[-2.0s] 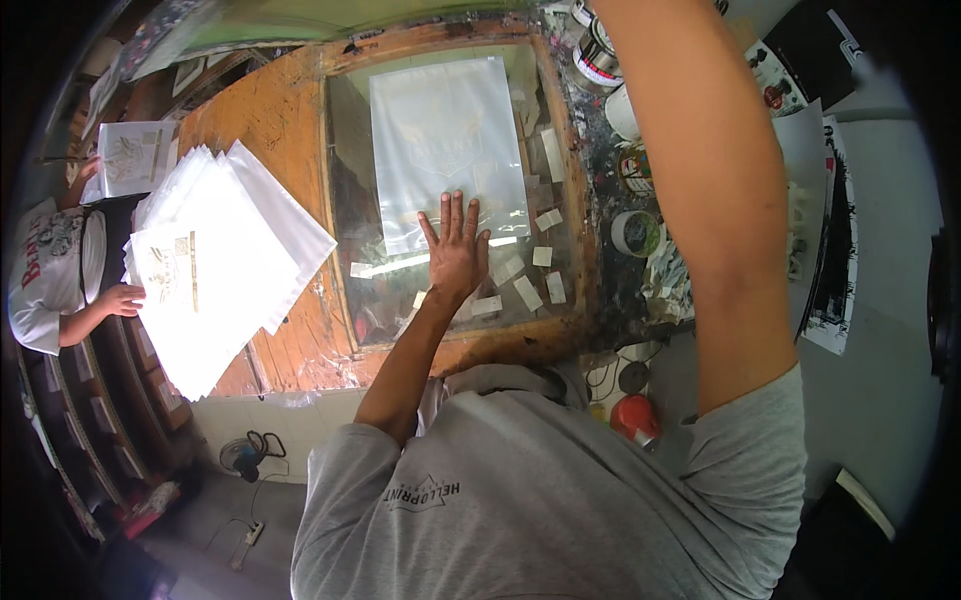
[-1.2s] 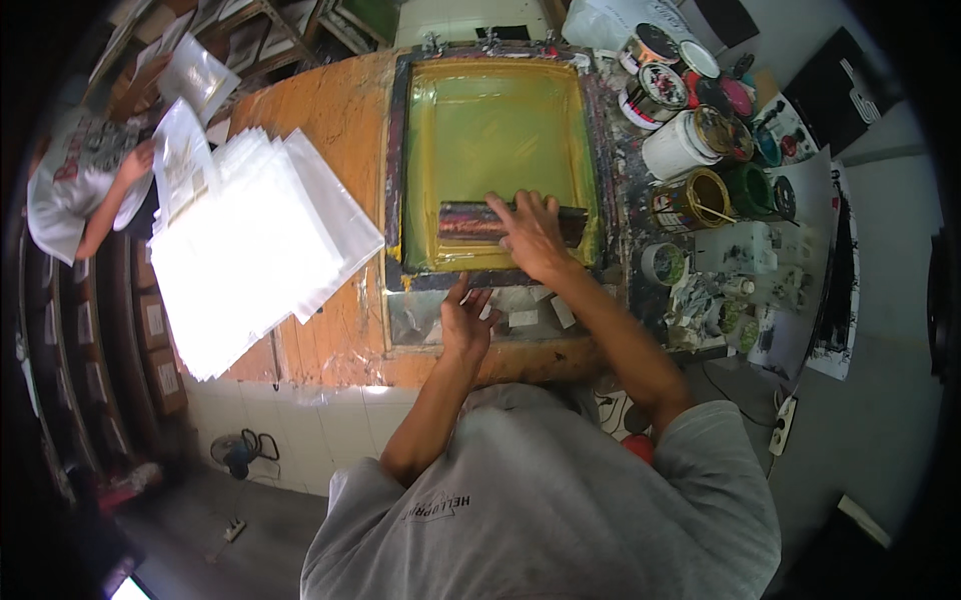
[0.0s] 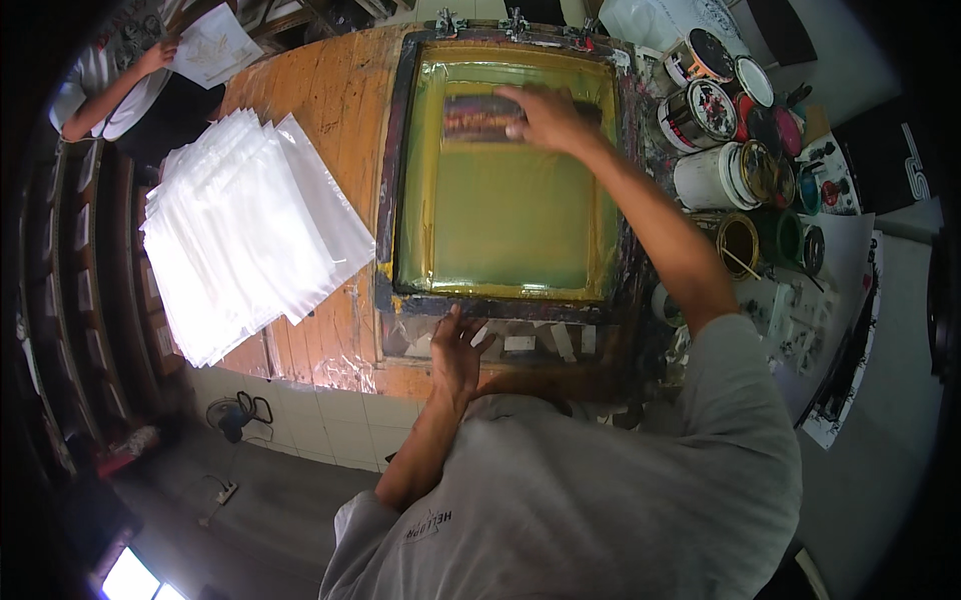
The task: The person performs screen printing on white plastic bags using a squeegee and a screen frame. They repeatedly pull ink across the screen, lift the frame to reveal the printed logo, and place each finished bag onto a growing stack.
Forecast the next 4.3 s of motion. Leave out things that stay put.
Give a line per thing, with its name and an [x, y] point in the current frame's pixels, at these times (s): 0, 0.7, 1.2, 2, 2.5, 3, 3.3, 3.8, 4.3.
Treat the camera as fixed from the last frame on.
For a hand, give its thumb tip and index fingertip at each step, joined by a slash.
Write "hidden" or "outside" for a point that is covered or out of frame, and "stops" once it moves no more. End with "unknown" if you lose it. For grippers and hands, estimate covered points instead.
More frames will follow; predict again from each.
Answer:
screen printing frame with green mesh: [508, 177] [427, 116] outside [501, 2] [466, 11] [434, 22] [448, 21] [512, 178] [509, 172]
ink-stained squeegee: [518, 118] [502, 51] hidden hidden hidden hidden hidden [544, 180] [517, 71]
white plastic bag: hidden [511, 244] [501, 159] [152, 68] stops
white plastic bag: [320, 219] [320, 219] [320, 219] [420, 171] [514, 167] [515, 179] [514, 179] [513, 273] hidden
left hand: [452, 310]/[458, 313] [396, 175]/[416, 147] [454, 124]/[454, 116] [505, 212]/[494, 173] [537, 234]/[530, 197] [536, 269]/[531, 234] [538, 268]/[533, 235] [506, 304]/[474, 243] [461, 313]/[466, 311]
right hand: [510, 132]/[496, 93] [483, 82]/[539, 5] unknown

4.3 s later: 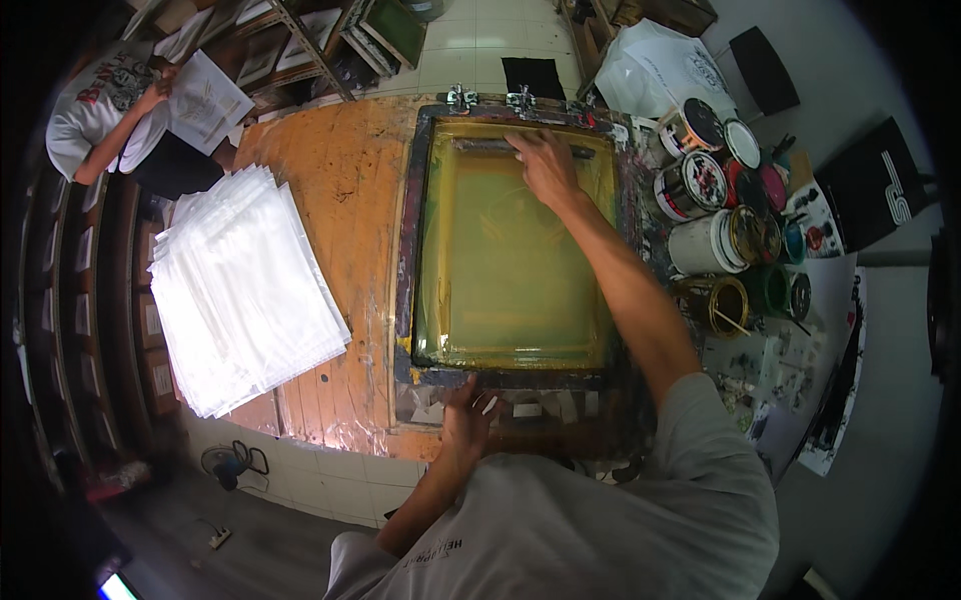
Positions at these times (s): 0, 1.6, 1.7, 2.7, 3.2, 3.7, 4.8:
screen printing frame with green mesh: [515, 247] [515, 254] [514, 252] hidden hidden [578, 83] [520, 138]
ink-stained squeegee: [522, 148] [524, 150] [524, 143] hidden hidden outside [606, 53]
white plastic bag: hidden hidden hidden [528, 266] [491, 252] [182, 153] [182, 153]
left hand: [472, 381]/[475, 379] [464, 386]/[470, 382] [462, 388]/[469, 384] [478, 163]/[502, 165] [412, 196]/[409, 191] [206, 330]/[186, 333] [276, 364]/[250, 353]

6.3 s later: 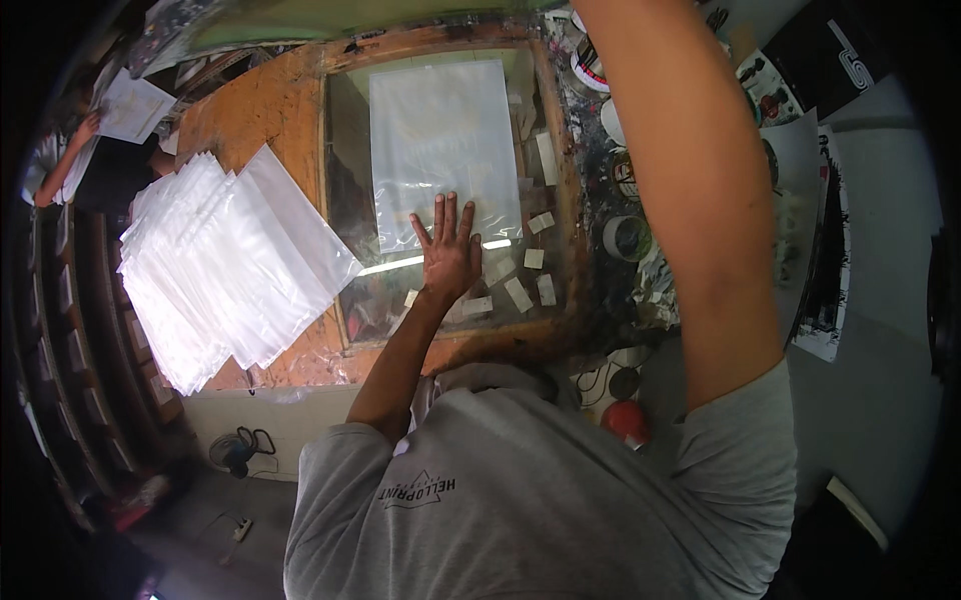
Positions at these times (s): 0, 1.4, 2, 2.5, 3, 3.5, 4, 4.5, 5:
screen printing frame with green mesh: [330, 18] [441, 145] [443, 149] [415, 128] outside outside outside [333, 2] [299, 19]
ink-stained squeegee: hidden [445, 169] [440, 82] [449, 199] hidden hidden hidden hidden hidden
white plastic bag: [443, 153] hidden hidden hidden [446, 160] [310, 184] [164, 231] stops
white plastic bag: [293, 247] [293, 247] [293, 247] [293, 247] [293, 247] [293, 247] [367, 183] [439, 145] [443, 153]
left hand: [476, 238]/[470, 205] [407, 278]/[418, 273] [407, 286]/[412, 292] [374, 272]/[378, 273] [377, 104]/[374, 97] [218, 200]/[218, 196] [424, 205]/[404, 173] [472, 206]/[459, 172] [474, 244]/[466, 211]
right hand: outside [446, 179]/[419, 148] [430, 100]/[414, 63] [425, 226]/[406, 177] outside unknown

